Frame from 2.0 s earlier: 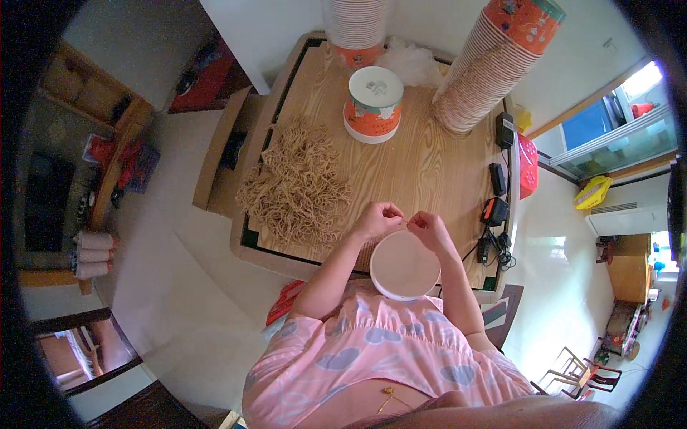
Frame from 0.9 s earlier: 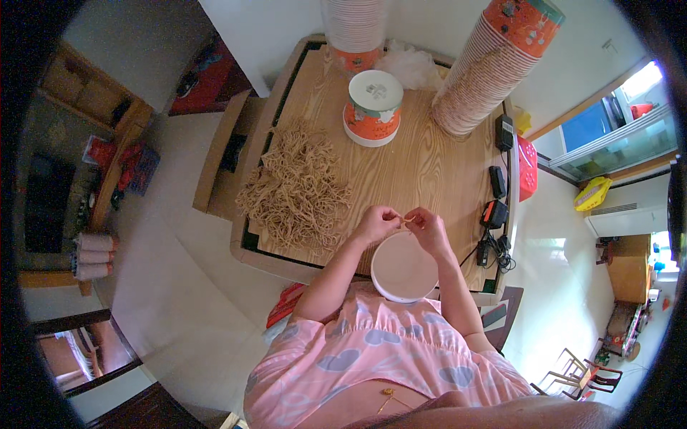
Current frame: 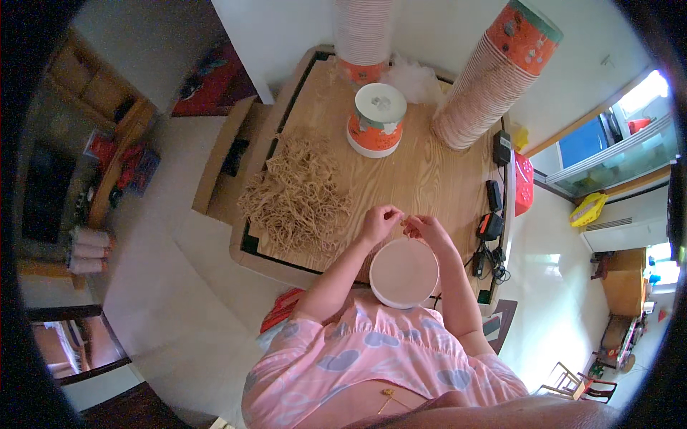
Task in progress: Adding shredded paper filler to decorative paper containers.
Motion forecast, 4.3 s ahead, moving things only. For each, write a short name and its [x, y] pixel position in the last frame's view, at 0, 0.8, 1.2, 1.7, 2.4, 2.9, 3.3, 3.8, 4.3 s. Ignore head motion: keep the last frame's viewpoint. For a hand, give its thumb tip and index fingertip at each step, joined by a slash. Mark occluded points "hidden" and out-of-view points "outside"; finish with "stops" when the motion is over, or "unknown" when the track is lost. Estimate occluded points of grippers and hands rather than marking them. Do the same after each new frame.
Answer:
piece of tan twine: [404, 223] [400, 221] [405, 228] [405, 232] [405, 237] [404, 245] [407, 256] [406, 258] [413, 262]
left hand: [400, 214]/[400, 213] [387, 211]/[386, 211] [400, 228]/[404, 222] [404, 224]/[402, 227] [400, 236]/[400, 238] [393, 245]/[392, 244] [401, 254]/[400, 252] stops
right hand: [408, 221]/[406, 226] [408, 229]/[410, 233] [406, 233]/[407, 237] [408, 231]/[408, 237] [408, 237]/[409, 241] [415, 247]/[416, 249] [413, 258]/[413, 255] [416, 264]/[419, 257] [420, 267]/[422, 261]

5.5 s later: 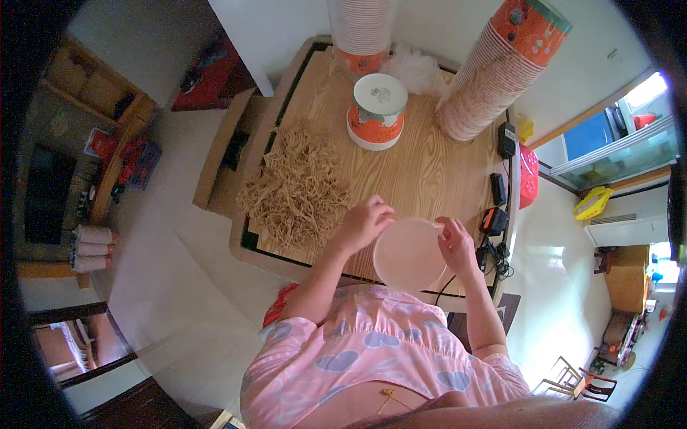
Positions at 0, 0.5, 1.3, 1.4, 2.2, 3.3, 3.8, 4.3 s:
orange and green paper bucket with white interior: [409, 254] [403, 242] [400, 244] stops
piece of tan twine: [438, 226] [401, 282] [411, 284] [412, 283] [403, 264] [414, 241] [415, 242] [408, 239]
left hand: [391, 221]/[390, 214] [380, 229]/[373, 226] [386, 220]/[385, 210] [386, 222]/[384, 212] [414, 226]/[421, 231] [414, 240]/[413, 239] [416, 242]/[415, 240] [409, 237]/[408, 234]
right hand: [445, 237]/[442, 221] [410, 281]/[409, 276] [432, 249]/[433, 243] [437, 246]/[439, 242] [418, 260]/[419, 255] [432, 236]/[435, 233] [425, 243]/[428, 240] [417, 232]/[417, 229]

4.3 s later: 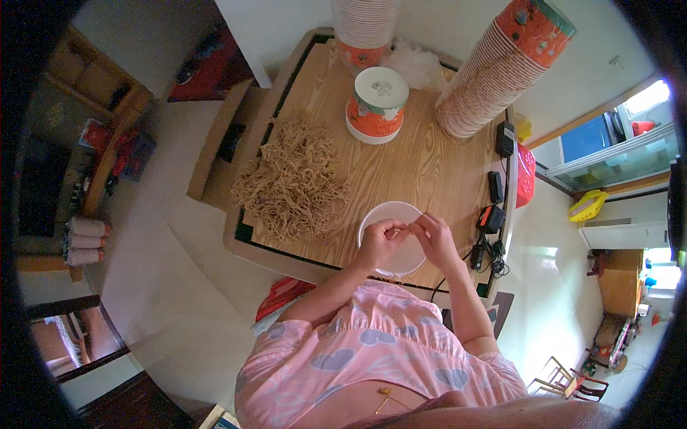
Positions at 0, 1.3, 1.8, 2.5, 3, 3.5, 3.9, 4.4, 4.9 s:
orange and green paper bucket with white interior: [393, 239] [386, 246] [387, 246] [386, 246] [387, 245] [385, 245] [389, 255] [394, 265] [401, 268]
piece of tan twine: [406, 235] [395, 239] [395, 239] [395, 240] [396, 233] [405, 215] [406, 219] [401, 234] [403, 238]
left hand: [407, 232]/[406, 230] [395, 218]/[396, 221] [396, 216]/[395, 219] [397, 217]/[396, 221] [397, 216]/[397, 219] [401, 230]/[396, 216] [395, 220]/[395, 214] [402, 219]/[400, 221] [404, 221]/[403, 224]
right hand: [415, 227]/[416, 225] [416, 229]/[412, 218] [416, 230]/[413, 218] [413, 225]/[411, 218] [405, 207]/[400, 210] [410, 205]/[409, 208] [415, 209]/[417, 209] [410, 229]/[416, 221] [411, 230]/[412, 227]

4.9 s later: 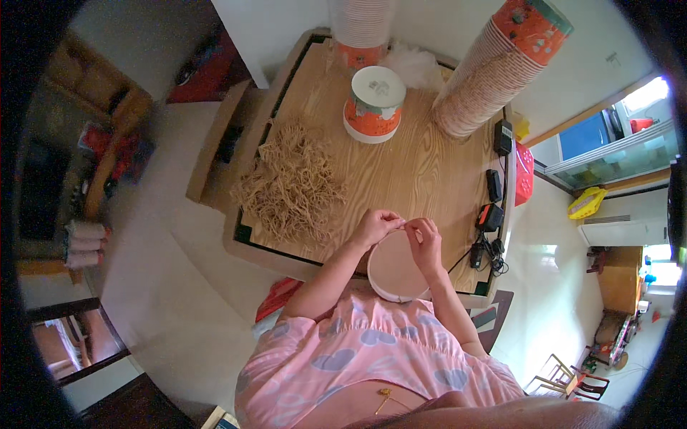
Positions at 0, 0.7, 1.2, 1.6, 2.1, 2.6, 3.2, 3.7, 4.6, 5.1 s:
piece of tan twine: [400, 237] [399, 243] [399, 245] [396, 248] [395, 257] [401, 254] [405, 252] [393, 262] [404, 245] [406, 242]
right hand: [408, 229]/[409, 227] [404, 231]/[406, 227] [405, 228]/[407, 224] [405, 228]/[403, 227] [401, 229]/[402, 226] [411, 220]/[412, 219] [419, 220]/[419, 219] [419, 223]/[419, 222] stops

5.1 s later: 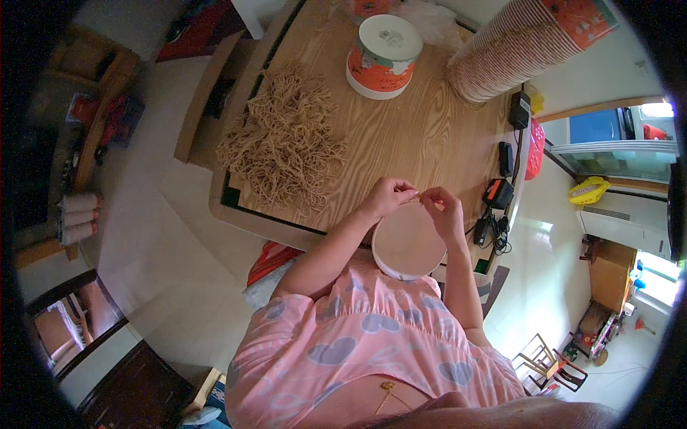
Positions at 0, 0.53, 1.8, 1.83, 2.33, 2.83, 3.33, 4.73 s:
piece of tan twine: [411, 212] [410, 215] [414, 212] [414, 212] [416, 208] [418, 204] stops
right hand: [424, 199]/[425, 197] [423, 200]/[426, 198] [425, 201]/[431, 194] [425, 201]/[431, 194] [422, 198]/[432, 195] [425, 201]/[431, 192] [429, 203]/[431, 197] [426, 184]/[427, 194]

